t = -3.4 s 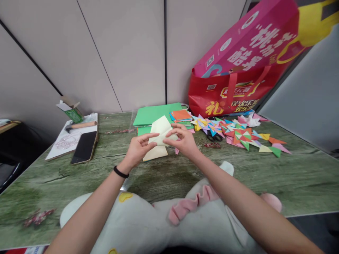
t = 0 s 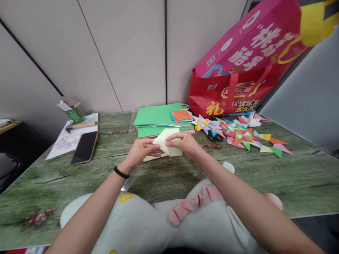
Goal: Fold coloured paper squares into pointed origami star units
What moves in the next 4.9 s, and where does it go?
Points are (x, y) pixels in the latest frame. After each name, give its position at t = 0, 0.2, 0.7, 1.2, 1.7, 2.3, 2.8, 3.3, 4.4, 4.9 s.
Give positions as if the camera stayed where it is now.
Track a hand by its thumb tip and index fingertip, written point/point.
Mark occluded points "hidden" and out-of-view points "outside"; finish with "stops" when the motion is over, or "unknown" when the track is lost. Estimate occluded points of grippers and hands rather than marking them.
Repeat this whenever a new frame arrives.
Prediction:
pale yellow folded origami paper: (168, 142) (168, 142) (168, 142) (167, 143) (166, 141) (166, 141) (166, 142) (168, 143) (166, 137) (163, 130)
left hand: (162, 146)/(162, 146) (161, 146)/(160, 148) (163, 147)/(162, 150) (165, 147)/(165, 153) (168, 150)/(168, 156) (169, 150)/(168, 154) (170, 155)/(169, 156) (163, 149)/(163, 149) (164, 149)/(164, 149) (161, 141)/(159, 143)

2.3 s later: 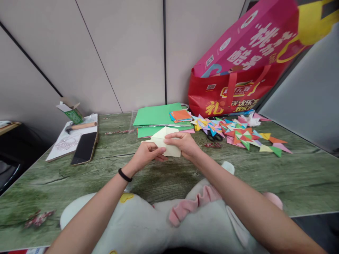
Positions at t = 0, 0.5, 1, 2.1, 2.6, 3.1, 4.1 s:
pale yellow folded origami paper: (166, 141) (165, 142) (167, 143) (165, 137) (162, 130) (163, 129) (160, 129)
left hand: (168, 150)/(168, 154) (169, 155)/(168, 156) (163, 149)/(162, 149) (163, 149)/(164, 149) (160, 141)/(159, 143) (160, 141)/(162, 141) (158, 139)/(158, 140)
right hand: (165, 141)/(166, 138) (164, 143)/(165, 140) (164, 145)/(165, 141) (162, 148)/(160, 144) unknown

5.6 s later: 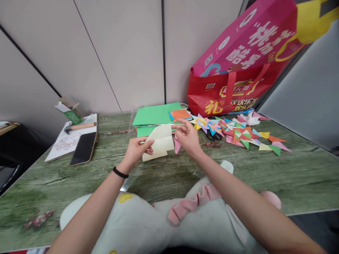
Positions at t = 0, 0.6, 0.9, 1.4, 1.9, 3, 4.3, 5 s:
pale yellow folded origami paper: (161, 138) (162, 135) (163, 134) (162, 134) (160, 130) (162, 130) stops
left hand: (157, 141)/(155, 143) (156, 141)/(151, 132) (156, 141)/(156, 137) (156, 140)/(155, 136) (156, 139)/(156, 137) (155, 139)/(156, 135) (156, 139)/(155, 137) (158, 141)/(158, 136)
right hand: (175, 132)/(176, 121) (170, 132)/(173, 122) (170, 133)/(171, 123) (163, 145)/(162, 138) (164, 137)/(165, 138) (165, 138)/(167, 138) stops

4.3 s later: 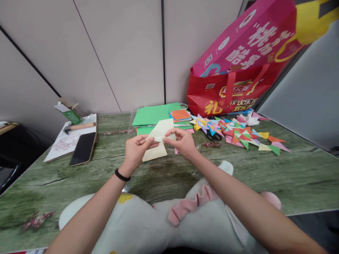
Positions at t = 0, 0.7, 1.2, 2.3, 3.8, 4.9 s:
right hand: (164, 139)/(167, 137) (164, 139)/(168, 137) (164, 139)/(168, 137) (164, 139)/(166, 135) (164, 140)/(166, 136) (163, 141)/(171, 122)

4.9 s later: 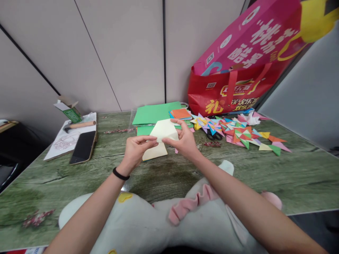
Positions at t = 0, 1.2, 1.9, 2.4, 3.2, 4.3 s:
left hand: (158, 142)/(156, 139) (157, 141)/(156, 137) (157, 140)/(155, 137) (157, 139)/(154, 136) (156, 140)/(154, 136) (154, 138)/(150, 134)
right hand: (163, 140)/(171, 121) (163, 140)/(166, 132) (163, 139)/(165, 135) (161, 141)/(172, 121) (162, 141)/(170, 123) (169, 132)/(175, 120)

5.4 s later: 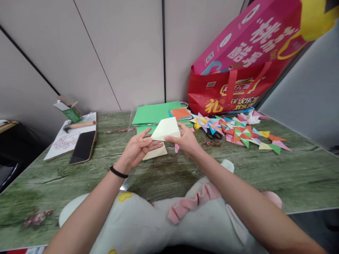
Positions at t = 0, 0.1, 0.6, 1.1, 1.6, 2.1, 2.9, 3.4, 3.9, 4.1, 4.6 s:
pale yellow folded origami paper: (166, 130) (167, 131) (165, 138) (160, 142) (159, 147) (157, 148) (152, 150) (154, 155) stops
left hand: (155, 139)/(155, 127) (154, 138)/(154, 125) (159, 141)/(159, 143) (157, 138)/(154, 141) (158, 140)/(155, 140) (157, 140)/(158, 139) (154, 138)/(157, 141) (159, 141)/(160, 150) (160, 143)/(158, 146) (159, 142)/(157, 146) (160, 144)/(155, 148)
right hand: (165, 138)/(171, 125) (166, 137)/(171, 125) (164, 139)/(166, 128) (163, 139)/(162, 136) (162, 140)/(159, 137) (163, 138)/(156, 131) (154, 147)/(150, 132) (157, 139)/(155, 140) (158, 142)/(159, 139) stops

